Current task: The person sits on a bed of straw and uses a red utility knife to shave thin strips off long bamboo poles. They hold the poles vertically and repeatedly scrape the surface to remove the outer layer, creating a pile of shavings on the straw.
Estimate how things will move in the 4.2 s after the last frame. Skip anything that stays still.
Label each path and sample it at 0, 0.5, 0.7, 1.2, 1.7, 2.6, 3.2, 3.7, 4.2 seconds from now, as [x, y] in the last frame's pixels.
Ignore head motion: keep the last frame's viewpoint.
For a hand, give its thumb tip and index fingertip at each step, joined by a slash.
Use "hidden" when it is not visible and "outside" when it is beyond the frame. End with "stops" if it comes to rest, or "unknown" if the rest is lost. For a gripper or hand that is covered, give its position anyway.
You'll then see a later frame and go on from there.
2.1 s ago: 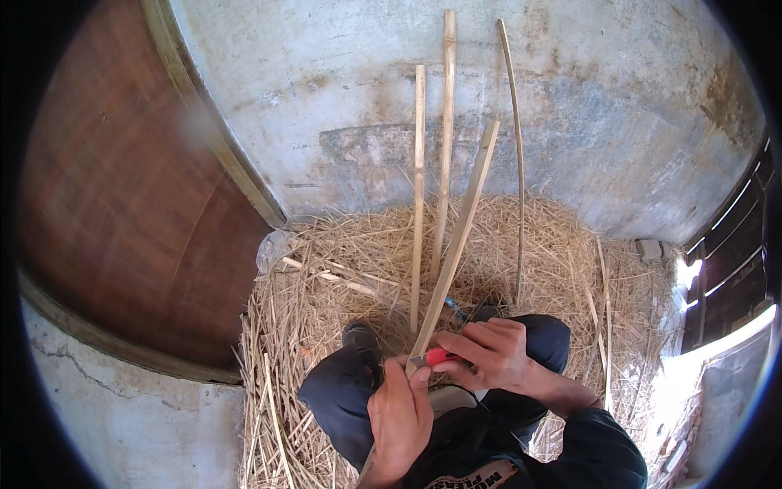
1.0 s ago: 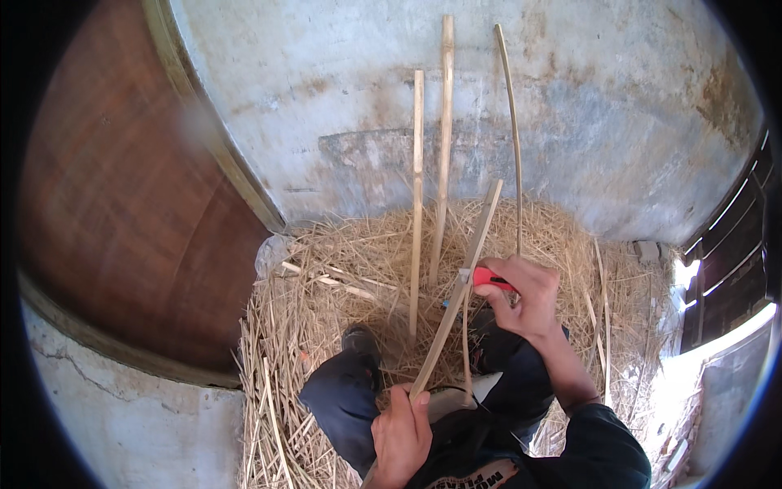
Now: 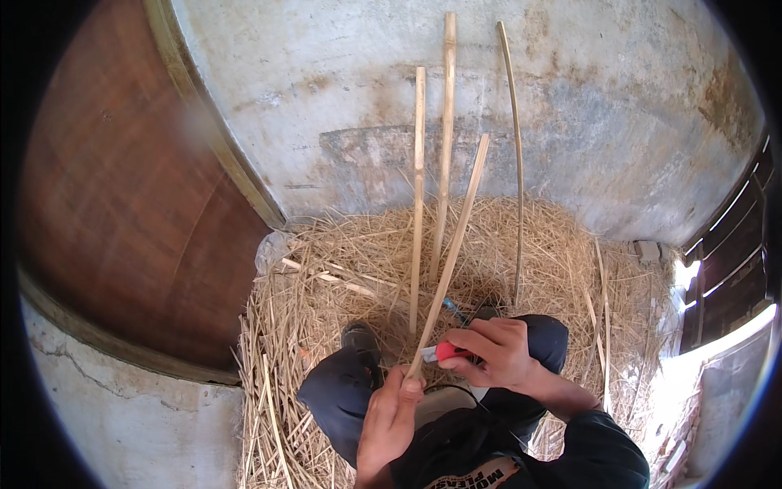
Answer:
flat bamboo strip: [436, 306] [439, 299] [437, 299] [441, 297] [438, 306] [434, 342] [402, 312] [439, 294] [441, 298]
red utility knife: [447, 351] [433, 367] [432, 367] [436, 366] [437, 362] [487, 235] [509, 238] [440, 365] [438, 370]
left hand: [411, 377]/[418, 381] [422, 376]/[421, 369] [420, 374]/[418, 369] [423, 375]/[422, 372] [420, 382]/[419, 382] [412, 406]/[414, 398] [388, 379]/[403, 379] [428, 383]/[413, 363] [430, 383]/[409, 363]
right hand: [439, 364]/[449, 336] [432, 378]/[436, 351] [428, 378]/[434, 350] [429, 372]/[439, 350] [431, 368]/[441, 347] [480, 239]/[485, 221] [498, 243]/[499, 238] [437, 377]/[439, 351] [437, 381]/[438, 354]

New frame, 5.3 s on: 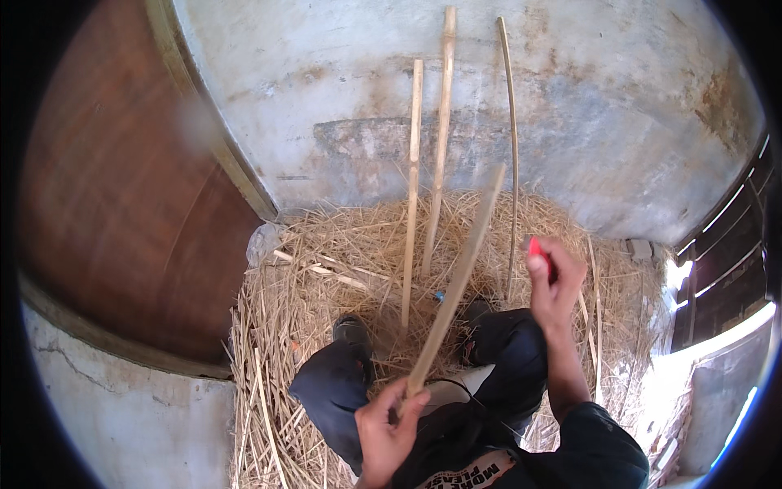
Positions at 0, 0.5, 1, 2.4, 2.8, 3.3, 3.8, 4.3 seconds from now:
flat bamboo strip: [441, 324] [444, 296] [442, 294] [447, 335] [417, 357] [410, 292] [418, 290] [421, 290]
red utility knife: [538, 253] [446, 356] [438, 361] [507, 263] [541, 154] [436, 339] [422, 357] [424, 354]
left hand: [421, 396]/[411, 382] [429, 381]/[406, 361] [432, 378]/[403, 357] [421, 408]/[409, 390] [403, 417]/[396, 405] [399, 372]/[402, 356] [414, 375]/[397, 354] [414, 375]/[401, 354]
right hand: [522, 256]/[526, 243] [439, 370]/[444, 344] [434, 373]/[439, 345] [484, 276]/[495, 261] [536, 152]/[533, 153] [429, 351]/[434, 326] [422, 368]/[424, 341] [422, 364]/[427, 340]

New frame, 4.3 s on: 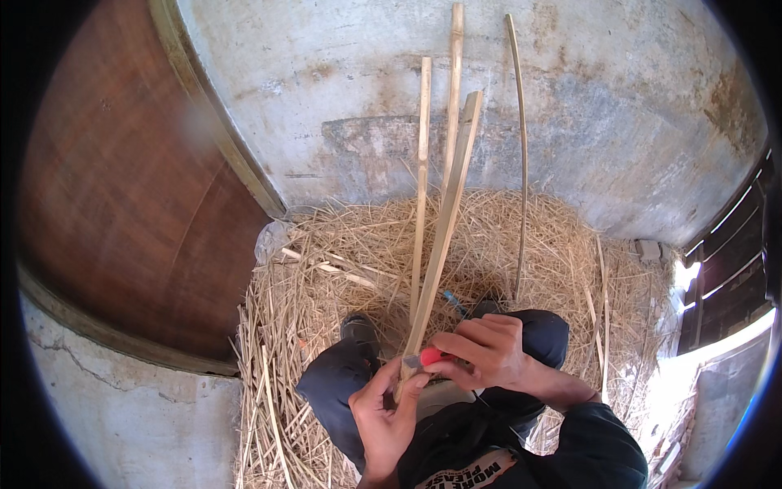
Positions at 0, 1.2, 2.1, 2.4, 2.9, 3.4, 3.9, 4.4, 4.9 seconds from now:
flat bamboo strip: [429, 291] [402, 347] [436, 317] [440, 313] [436, 315] [425, 312] [423, 314] [431, 349] [413, 335]
red utility knife: [431, 356] [523, 191] [490, 214] [488, 223] [490, 228] [463, 257] [447, 271] [514, 172] [444, 299]
left hand: [421, 376]/[408, 355] [390, 409]/[400, 406] [402, 328]/[438, 329] [419, 337]/[448, 337] [411, 328]/[450, 327] [427, 327]/[441, 330] [424, 338]/[433, 344] [427, 382]/[434, 388] [403, 360]/[425, 371]
right hand: [429, 365]/[435, 341] [520, 190]/[528, 192] [461, 224]/[445, 231] [463, 239]/[444, 237] [457, 245]/[443, 238] [454, 273]/[462, 251] [444, 284]/[452, 263] [505, 173]/[505, 172] [443, 314]/[449, 287]

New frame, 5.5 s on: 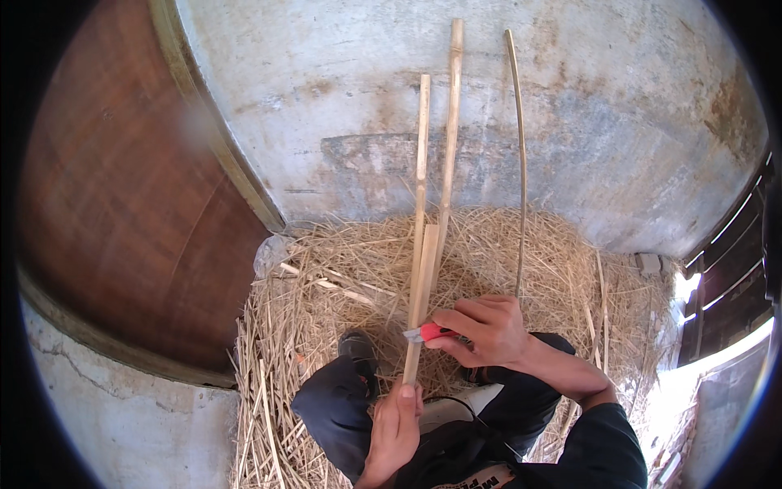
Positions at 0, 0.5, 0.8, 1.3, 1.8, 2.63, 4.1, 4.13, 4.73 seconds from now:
flat bamboo strip: [412, 359] [412, 377] [407, 386] [404, 367] [408, 368] [415, 402] [422, 320] stops
red utility knife: [431, 331] [445, 291] [514, 222] [430, 350] [428, 351] [539, 201] [426, 379] stops
left hand: [405, 386]/[420, 400] [407, 406]/[419, 421] [400, 413]/[414, 428] [405, 396]/[415, 394] [412, 396]/[415, 397] [413, 432]/[415, 427] [421, 397]/[396, 393] stops
right hand: [428, 345]/[437, 319] [443, 294]/[452, 273] [503, 224]/[505, 218] [428, 364]/[434, 339] [426, 363]/[434, 339] [526, 204]/[526, 201] [426, 390]/[425, 364] [426, 390]/[424, 364] [427, 384]/[429, 360]

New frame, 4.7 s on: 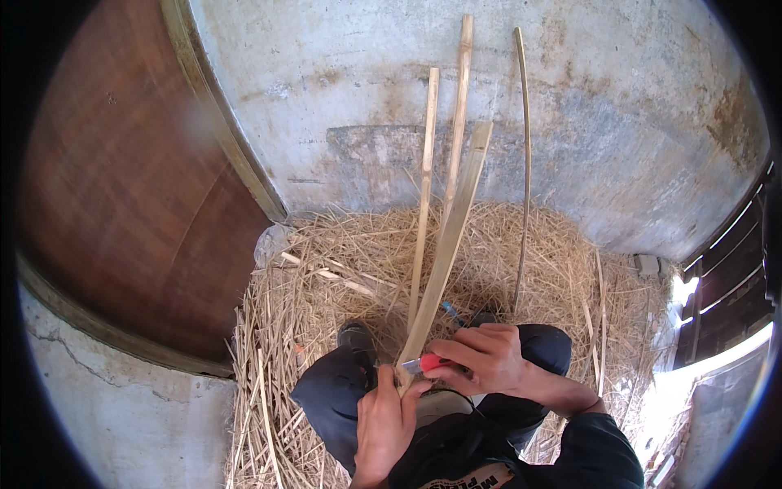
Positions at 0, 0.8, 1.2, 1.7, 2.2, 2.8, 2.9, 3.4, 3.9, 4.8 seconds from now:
flat bamboo strip: [428, 311] [419, 316] [425, 342] [403, 354] [427, 310] [426, 313] [425, 313] [422, 319] [426, 330] [239, 302]
red utility knife: [431, 362] [427, 358] [472, 279] [529, 203] [432, 364] [429, 367] [428, 367] [427, 365] [447, 324] [527, 277]
left hand: [422, 381]/[399, 381] [415, 389]/[393, 387] [414, 407]/[397, 396] [400, 413]/[384, 405] [423, 384]/[409, 379] [419, 389]/[414, 378] [422, 389]/[413, 379] [420, 396]/[409, 382] [421, 404]/[408, 395] [251, 366]/[260, 353]
right hand: [431, 371]/[434, 347] [428, 361]/[436, 340] [465, 288]/[472, 268] [518, 203]/[519, 197] [428, 377]/[433, 349] [426, 376]/[431, 351] [425, 375]/[431, 351] [425, 371]/[431, 350] [433, 346]/[443, 324] [516, 285]/[521, 272]

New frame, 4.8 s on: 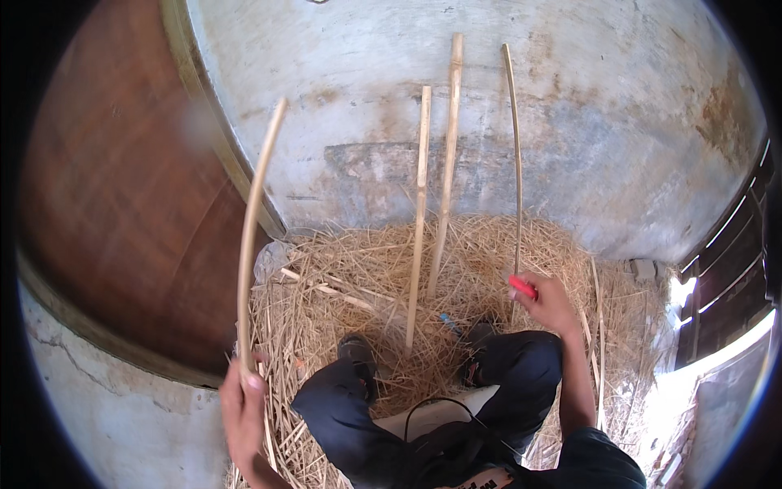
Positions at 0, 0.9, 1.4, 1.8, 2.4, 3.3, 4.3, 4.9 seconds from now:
flat bamboo strip: [244, 312] [210, 203] [173, 312] [199, 219] [428, 315] [445, 313] [443, 328] [447, 328]
red utility knife: [520, 286] [509, 307] [505, 316] [513, 302] [499, 342] [447, 361] [450, 367] [447, 367]
left hand: [256, 372]/[264, 361] [178, 200]/[231, 181] [119, 326]/[136, 298] [170, 227]/[227, 204] [403, 363]/[396, 336] [416, 383]/[410, 353] [423, 396]/[407, 371] [427, 396]/[410, 373]
right hand: [510, 293]/[515, 281] [500, 316]/[505, 305] [483, 318]/[484, 293] [491, 304]/[488, 277] [476, 354]/[487, 328] [438, 372]/[450, 347] [444, 379]/[452, 352] [443, 372]/[452, 346]

